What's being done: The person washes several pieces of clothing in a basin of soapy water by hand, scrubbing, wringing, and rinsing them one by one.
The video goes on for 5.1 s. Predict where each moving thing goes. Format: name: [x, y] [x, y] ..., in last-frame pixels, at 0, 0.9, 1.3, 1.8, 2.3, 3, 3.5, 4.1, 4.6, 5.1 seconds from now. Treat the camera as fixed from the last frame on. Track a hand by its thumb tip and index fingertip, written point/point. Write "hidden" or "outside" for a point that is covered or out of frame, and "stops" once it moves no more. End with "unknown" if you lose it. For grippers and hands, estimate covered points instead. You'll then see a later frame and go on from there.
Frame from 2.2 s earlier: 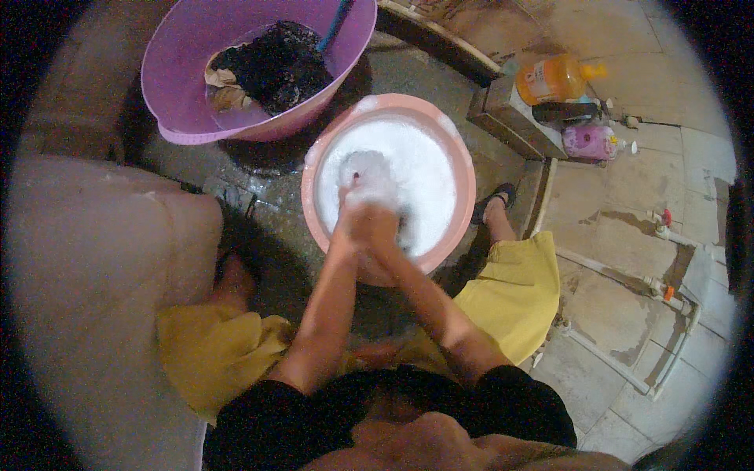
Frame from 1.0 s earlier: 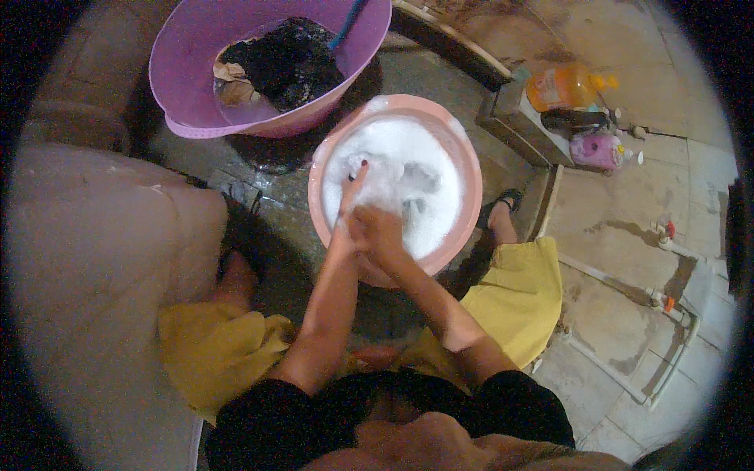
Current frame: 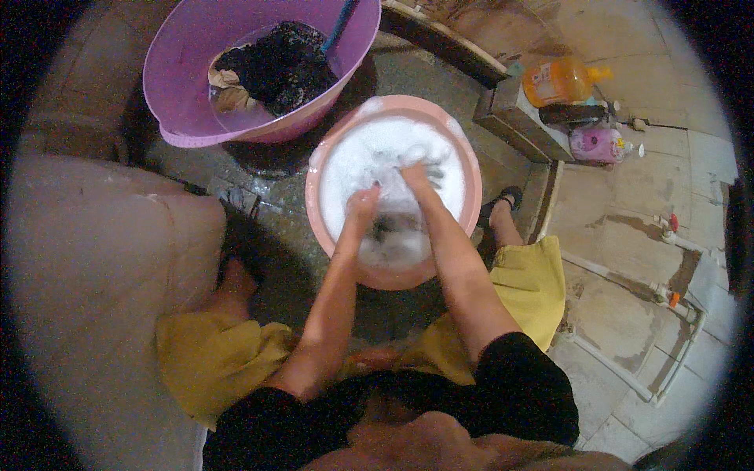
white garment: [394, 191] [398, 193] [399, 185] [401, 195] [407, 180] [379, 198] [393, 197] [420, 182] [404, 199] [398, 203]
left hand: [378, 188]/[376, 189] [380, 181]/[376, 169] [342, 174]/[341, 180] [350, 181]/[345, 182] [377, 191]/[374, 180] [392, 190]/[383, 184] [387, 178]/[386, 172] [387, 201]/[380, 199] [369, 211]/[355, 194] [373, 228]/[363, 221]
right hand: [398, 166]/[411, 160] [433, 172]/[426, 177] [481, 191]/[470, 198] [365, 195]/[368, 171] [429, 166]/[432, 153] [357, 199]/[364, 205] [405, 167]/[406, 179] [466, 181]/[467, 175] [461, 231]/[461, 221] [420, 235]/[419, 229]

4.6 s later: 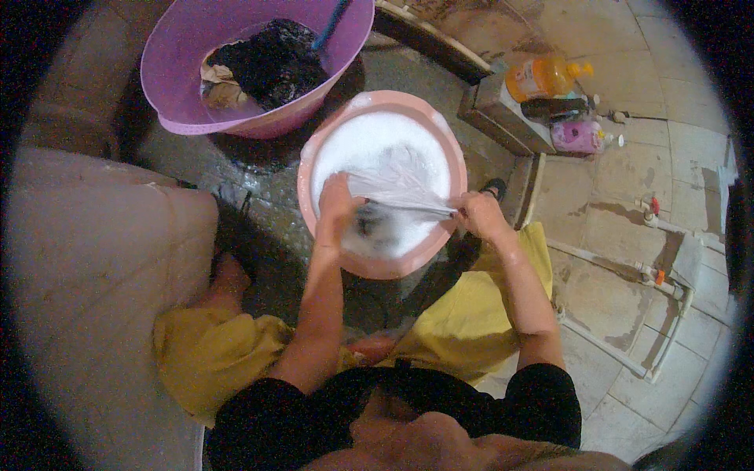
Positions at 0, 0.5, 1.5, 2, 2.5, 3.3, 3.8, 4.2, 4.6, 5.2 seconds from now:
white garment: [398, 188] [392, 193] [423, 188] [433, 160] [373, 162] [361, 173] [380, 170] [382, 169] [374, 177] [378, 160]
left hand: [364, 201]/[350, 184] [368, 217]/[357, 211] [377, 184]/[366, 178] [360, 154]/[372, 143] [375, 166]/[386, 166] [359, 163]/[349, 161] [370, 167]/[392, 178] [391, 182]/[386, 177] [371, 183]/[384, 179] [367, 180]/[373, 179]
right hand: [455, 219]/[455, 210] [413, 224]/[413, 219] [473, 180]/[474, 173] [531, 157]/[528, 143] [387, 161]/[388, 174] [375, 169]/[377, 154] [377, 193]/[380, 181] [400, 175]/[400, 182] [381, 185]/[387, 190] [368, 191]/[373, 181]

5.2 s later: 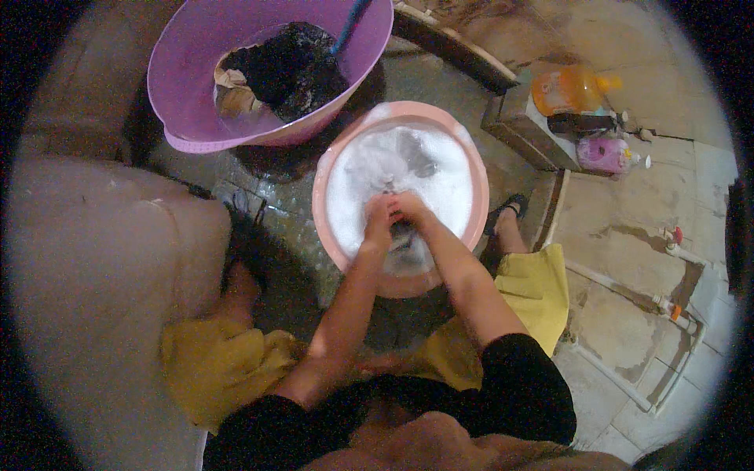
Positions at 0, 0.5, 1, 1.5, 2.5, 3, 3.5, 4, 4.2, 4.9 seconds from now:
white garment: [384, 174] [385, 179] [372, 193] [384, 201] [377, 171] [366, 182] [397, 196] [433, 218] [371, 233] [349, 221]
left hand: [372, 197]/[379, 195] [398, 191]/[403, 192] [408, 204]/[394, 197] [374, 200]/[388, 202] [378, 194]/[381, 188] [378, 189]/[382, 190] [357, 142]/[362, 141] [360, 111]/[366, 116] [314, 151]/[343, 138] [292, 185]/[316, 171]
right hand: [375, 206]/[379, 194] [398, 181]/[406, 188] [400, 187]/[407, 180] [367, 242]/[380, 231] [380, 190]/[386, 171] [384, 188]/[389, 187] [448, 182]/[444, 191] [504, 223]/[484, 218] [379, 292]/[382, 282] [391, 220]/[398, 217]

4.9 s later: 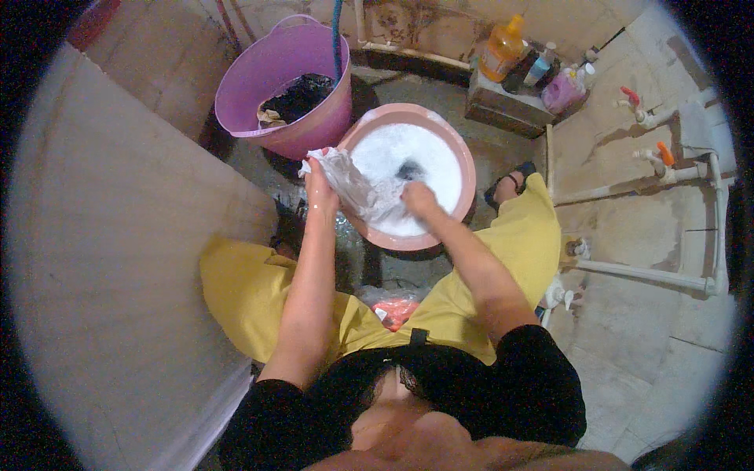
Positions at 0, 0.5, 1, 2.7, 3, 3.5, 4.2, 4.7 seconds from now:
white garment: [359, 188] [397, 170] [387, 176] [443, 195] [439, 149] [443, 149] [447, 132] [424, 150]
left hand: [308, 154]/[324, 147] [406, 186]/[389, 180] [328, 136]/[333, 133] [388, 205]/[390, 199] [357, 165]/[357, 168] [374, 191]/[367, 181] [322, 170]/[326, 164] [337, 168]/[343, 176]
right hand: [401, 194]/[408, 192] [417, 148]/[416, 149] [456, 120]/[452, 121] [462, 173]/[450, 171] [496, 118]/[483, 116] [501, 120]/[491, 116] [487, 124]/[476, 119] [475, 123]/[463, 119]

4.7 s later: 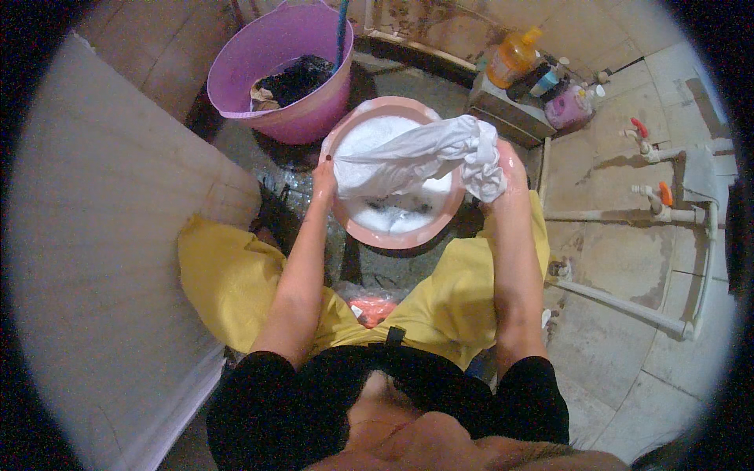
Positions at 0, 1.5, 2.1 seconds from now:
white garment: [424, 151] [419, 142] [349, 180]
left hand: [332, 156]/[338, 164] [317, 136]/[317, 137] [363, 207]/[359, 192]
right hand: [482, 133]/[470, 126] [496, 132]/[489, 108] [390, 195]/[390, 184]

